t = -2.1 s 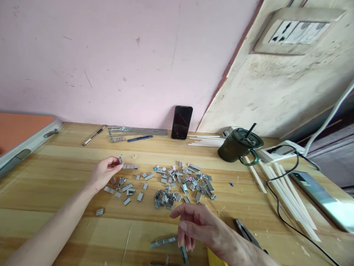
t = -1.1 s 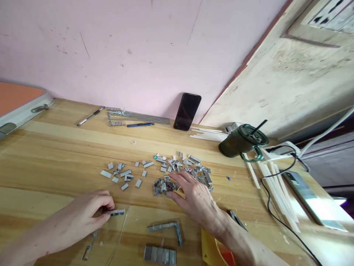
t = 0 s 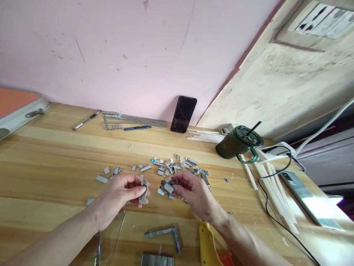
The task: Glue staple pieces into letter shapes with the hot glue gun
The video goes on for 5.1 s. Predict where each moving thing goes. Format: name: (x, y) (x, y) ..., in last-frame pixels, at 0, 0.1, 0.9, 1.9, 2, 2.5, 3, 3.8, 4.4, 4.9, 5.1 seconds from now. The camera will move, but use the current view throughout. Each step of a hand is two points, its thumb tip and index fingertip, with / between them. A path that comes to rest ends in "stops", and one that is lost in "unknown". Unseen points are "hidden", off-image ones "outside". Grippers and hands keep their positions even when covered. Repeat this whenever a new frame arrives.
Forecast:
long L-shaped staple strip: (102, 233) (102, 233) (102, 233) (102, 233) (102, 233) (102, 233) (102, 233) (102, 233) (102, 233) (102, 233) (106, 221)
short L-shaped staple strip: (144, 192) (140, 190) (133, 208) (136, 209) (136, 213) (134, 211) (141, 209) (143, 223) (139, 217) (142, 211) (140, 214)
clump of loose staple pieces: (168, 188) (166, 176) (162, 173) (162, 173) (162, 173) (162, 173) (162, 173) (162, 173) (162, 173) hidden hidden
left hand: (149, 186)/(148, 189) (146, 187)/(147, 186) (132, 205)/(134, 200) (129, 211)/(135, 201) (131, 214)/(138, 205) (131, 215)/(137, 200) (134, 206)/(138, 209) (138, 217)/(147, 217) (132, 220)/(137, 213) (119, 210)/(123, 206) (114, 219)/(120, 215)
right hand: (171, 185)/(167, 181) (172, 177)/(168, 174) (136, 213)/(132, 214) (140, 220)/(143, 216) (140, 223)/(142, 220) (134, 224)/(141, 220) (143, 199)/(137, 209) (138, 218)/(142, 212) (138, 229)/(137, 216) (138, 208)/(144, 211) (140, 213)/(140, 214)

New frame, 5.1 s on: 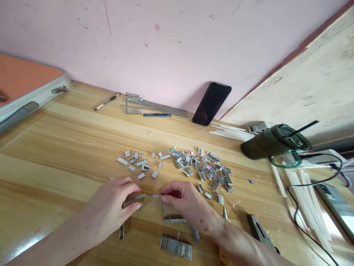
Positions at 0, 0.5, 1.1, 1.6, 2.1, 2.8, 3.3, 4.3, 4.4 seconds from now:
long L-shaped staple strip: (131, 201) (134, 199) (163, 189) (161, 191) (164, 190) (162, 190) (161, 190) (164, 197) (167, 202)
short L-shaped staple strip: (160, 199) (158, 197) (183, 192) (176, 192) (174, 190) (174, 189) (172, 189) (185, 197) (189, 203)
left hand: (135, 200)/(141, 198) (134, 193)/(138, 198) (160, 186)/(162, 194) (158, 189)/(162, 193) (162, 182)/(162, 194) (157, 187)/(165, 192) (160, 189)/(166, 192) (162, 199)/(172, 196) (164, 201)/(176, 202)
right hand: (161, 199)/(160, 199) (160, 195)/(158, 201) (181, 188)/(178, 192) (180, 191)/(174, 192) (179, 188)/(173, 189) (177, 191)/(173, 193) (175, 190)/(173, 193) (186, 200)/(181, 198) (191, 207)/(184, 197)

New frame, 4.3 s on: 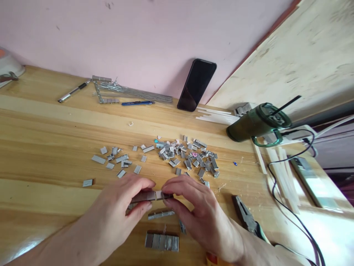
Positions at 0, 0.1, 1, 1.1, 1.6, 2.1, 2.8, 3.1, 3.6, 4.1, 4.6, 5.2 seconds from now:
long L-shaped staple strip: (142, 197) (143, 204) (144, 217) (144, 217) (145, 215) (151, 215) (152, 213) (152, 212) (152, 210) (151, 214) (145, 226) (142, 214)
short L-shaped staple strip: (164, 195) (166, 203) (171, 202) (168, 194) (162, 187) (159, 194) stops
left hand: (143, 197)/(153, 194) (143, 201)/(155, 200) (143, 213)/(156, 211) (142, 212)/(153, 212) (143, 212)/(155, 215) (146, 207)/(156, 216) (141, 203)/(151, 207) (143, 200)/(152, 202) (145, 201)/(155, 209) (145, 204)/(157, 211) (146, 217)/(156, 224) (145, 211)/(156, 211)
right hand: (167, 196)/(161, 196) (171, 204)/(162, 196) (174, 200)/(165, 199) (172, 194)/(162, 193) (165, 189)/(161, 188) (159, 211)/(157, 218) (164, 201)/(159, 212) (163, 198)/(157, 209) (162, 207)/(162, 212) (163, 212)/(163, 213) (184, 189)/(181, 201) (199, 171)/(196, 175)

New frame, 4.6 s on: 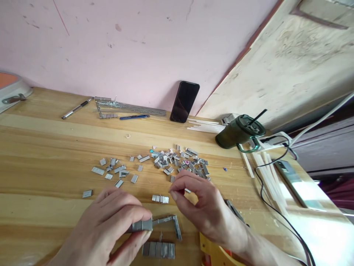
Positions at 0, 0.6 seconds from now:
long L-shaped staple strip: (141, 225) (138, 215)
left hand: (141, 219)/(150, 223) (141, 214)/(150, 212)
right hand: (174, 193)/(171, 203) (189, 177)/(187, 181)

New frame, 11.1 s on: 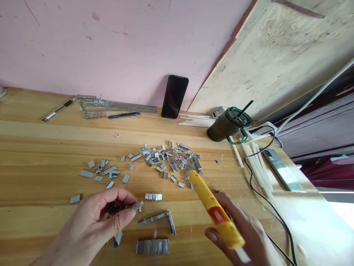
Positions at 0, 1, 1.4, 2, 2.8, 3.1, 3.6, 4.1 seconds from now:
long L-shaped staple strip: (123, 209) (126, 201) (127, 200) (131, 215) (134, 225) stops
short L-shaped staple strip: (154, 197) (148, 196) (160, 196) (157, 211) (160, 220) stops
yellow hot glue gun: (217, 212) (206, 187) stops
left hand: (141, 207)/(137, 210) (138, 198)/(138, 202) (139, 198)/(139, 203) (139, 214)/(144, 215) (143, 224)/(148, 227) stops
right hand: (205, 227)/(208, 212) (162, 204)/(154, 203) (160, 199)/(155, 195) (161, 222)/(158, 212) (163, 225)/(164, 218) (164, 227)/(164, 220) (164, 228)/(163, 221) (161, 227)/(161, 219)

